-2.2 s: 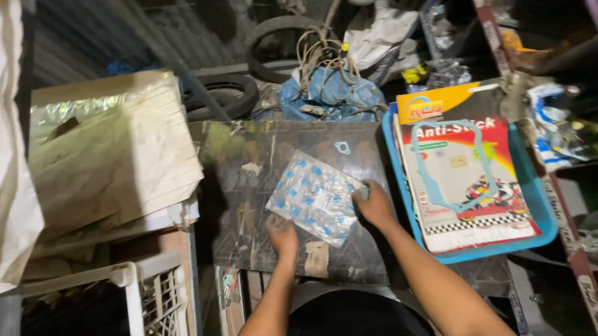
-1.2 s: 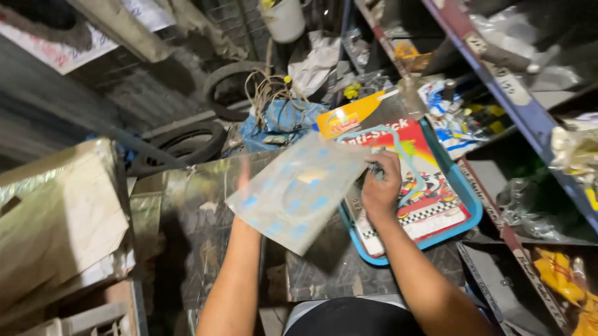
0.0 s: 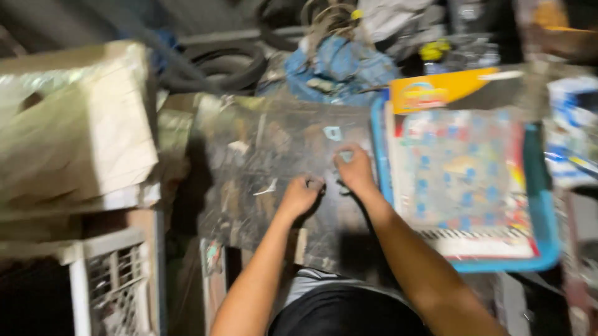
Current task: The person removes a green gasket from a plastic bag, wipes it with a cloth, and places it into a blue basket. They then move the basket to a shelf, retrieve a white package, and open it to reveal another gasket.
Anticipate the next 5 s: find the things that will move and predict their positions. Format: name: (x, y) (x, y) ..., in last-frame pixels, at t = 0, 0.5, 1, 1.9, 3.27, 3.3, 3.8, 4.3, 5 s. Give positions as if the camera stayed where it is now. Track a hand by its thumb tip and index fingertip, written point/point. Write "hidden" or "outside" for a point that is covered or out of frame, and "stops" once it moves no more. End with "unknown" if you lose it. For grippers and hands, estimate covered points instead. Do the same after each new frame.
clear plastic bag with blue print: (462, 170) (462, 170) (462, 170) (462, 170) (462, 170) (462, 170) (462, 170) (462, 170) (406, 200)
small green gasket: (333, 133) (327, 139) (315, 185) (352, 190) hidden hidden hidden hidden hidden
grey-green cloth: (345, 159) (330, 156) (325, 199) (390, 193) (392, 314) (393, 314) (459, 270) (526, 194) (475, 191)
blue basket of gasket packs: (464, 179) (464, 179) (464, 179) (464, 179) (464, 179) (464, 179) (464, 179) (458, 179) (409, 206)
left hand: (322, 182)/(321, 186) (296, 210)/(297, 213) (314, 190)/(315, 189) (344, 196)/(346, 194) (381, 306)/(378, 299) (383, 304)/(381, 297) (448, 250)/(441, 250) (408, 196)/(391, 173) (356, 240)/(347, 237)
right hand: (336, 158)/(337, 151) (327, 144)/(339, 135) (317, 191)/(317, 183) (396, 171)/(391, 161) (411, 296)/(389, 271) (411, 298)/(388, 270) (461, 243)/(454, 246) (515, 197)/(541, 171) (466, 200)/(479, 195)

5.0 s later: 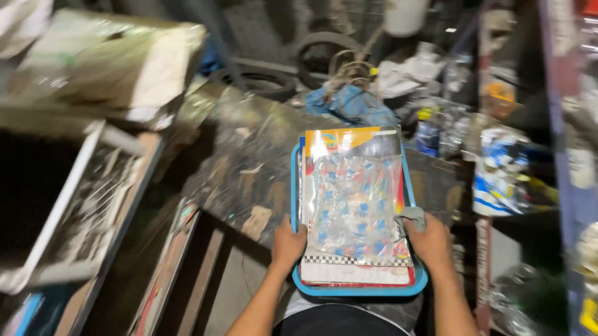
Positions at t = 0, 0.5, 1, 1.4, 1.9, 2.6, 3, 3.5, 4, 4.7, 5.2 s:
clear plastic bag with blue print: (355, 207) (260, 247) outside outside outside outside outside outside outside hidden hidden
grey-green cloth: (413, 217) (323, 222) (249, 292) outside outside outside outside outside outside outside hidden
blue basket of gasket packs: (357, 217) (265, 256) outside outside outside outside outside outside outside hidden hidden
left hand: (302, 225)/(296, 224) (205, 285)/(209, 297) outside outside outside outside outside outside outside unknown
right hand: (403, 221)/(416, 223) (321, 230)/(333, 230) (249, 305)/(261, 292) outside outside outside outside outside outside outside unknown

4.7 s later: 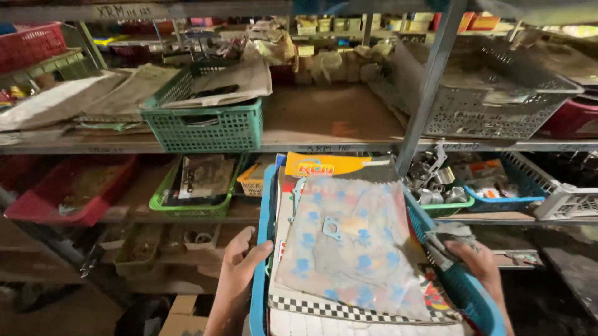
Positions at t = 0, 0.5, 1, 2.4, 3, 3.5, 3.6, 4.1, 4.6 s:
clear plastic bag with blue print: (353, 245) (338, 225) (319, 185) (313, 152) (327, 143) (350, 130) (350, 130) (350, 130) hidden
small green gasket: (332, 229) (325, 200) (311, 167) hidden hidden hidden hidden hidden hidden
grey-green cloth: (448, 241) (478, 217) (453, 178) (400, 226) (384, 211) (404, 256) (435, 259) (582, 297) outside
blue basket of gasket packs: (364, 257) (350, 251) (326, 207) (321, 166) (335, 159) (357, 148) stops
left hand: (267, 247)/(272, 235) (239, 215)/(255, 207) (217, 192)/(238, 178) (298, 213)/(289, 225) (342, 252)/(317, 205) (398, 250)/(399, 232) (427, 258)/(430, 246) (572, 304)/(574, 285) outside
right hand: (443, 279)/(448, 247) (450, 273)/(471, 225) (424, 206)/(439, 184) (391, 235)/(401, 222) (391, 234)/(387, 206) (416, 271)/(411, 252) (444, 280)/(440, 261) (575, 319)/(571, 296) outside

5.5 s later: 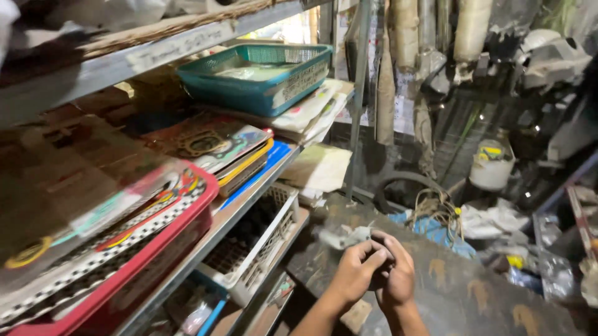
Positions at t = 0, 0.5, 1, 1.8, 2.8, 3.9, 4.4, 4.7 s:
grey-green cloth: (348, 238) (402, 233) (368, 193) (327, 121) (362, 163) (323, 191) (319, 204) (339, 189)
teal basket with handwritten label: (257, 77) (257, 77) (257, 77) (257, 77) (393, 82) (314, 86) stops
left hand: (382, 255)/(389, 259) (397, 225)/(401, 222) (367, 180)/(365, 176) (316, 99)/(299, 92) (365, 118)/(374, 147) (290, 144)/(229, 137) (310, 150)/(305, 143) (332, 153)/(301, 132)
right hand: (390, 244)/(375, 235) (409, 218)/(400, 216) (374, 174)/(365, 173) (328, 90)/(316, 85) (392, 120)/(361, 125) (313, 140)/(333, 110) (307, 154)/(299, 145) (344, 138)/(347, 136)

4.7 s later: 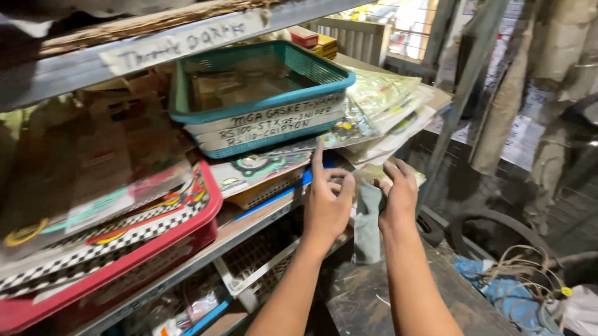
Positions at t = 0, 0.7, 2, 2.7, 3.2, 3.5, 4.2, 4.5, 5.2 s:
grey-green cloth: (367, 222) (373, 235) (323, 209) (365, 190) (371, 207) (411, 249) outside outside (238, 302)
teal basket with handwritten label: (260, 98) (260, 98) (260, 98) (294, 114) (314, 116) (354, 152) (340, 291) (192, 270) (73, 214)
stack of white gasket packages: (381, 112) (385, 120) (404, 115) stops
left hand: (349, 182)/(322, 147) (368, 176)/(344, 153) (279, 167)/(242, 133) (224, 115)/(216, 130) (245, 151)/(239, 153) (279, 190)/(272, 182) outside/(199, 312) outside outside
right hand: (389, 164)/(400, 160) (380, 157)/(380, 166) (321, 134)/(332, 108) (387, 103)/(384, 113) (410, 133)/(410, 146) (472, 171)/(460, 179) (532, 254)/(502, 252) (431, 248)/(396, 220) (271, 189)/(260, 184)

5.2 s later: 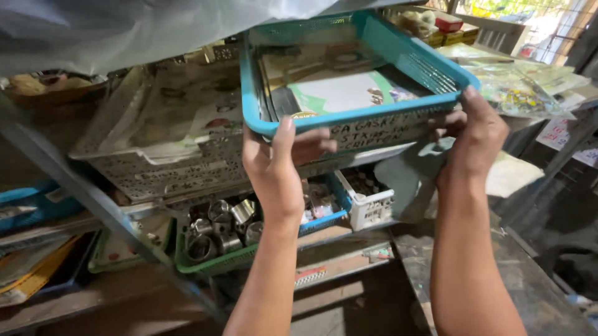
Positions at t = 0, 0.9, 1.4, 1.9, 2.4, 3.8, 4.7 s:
grey-green cloth: (413, 179) (437, 215) (460, 204) (451, 206) (463, 213) (479, 262) outside
teal basket with handwritten label: (353, 86) (263, 106) (263, 106) (263, 106) (263, 106) (263, 106) hidden
stack of white gasket packages: (509, 82) (509, 82) (509, 82) (467, 59) (481, 63) (524, 113) outside
left hand: (288, 122)/(283, 99) (388, 155)/(398, 162) (437, 150)/(421, 126) (447, 159)/(443, 154) (455, 138)/(444, 151) (505, 191)/(472, 187) outside
right hand: (476, 94)/(460, 95) (460, 142)/(443, 146) (471, 139)/(468, 128) (478, 142)/(473, 151) (505, 158)/(502, 167) (539, 208)/(538, 205) outside

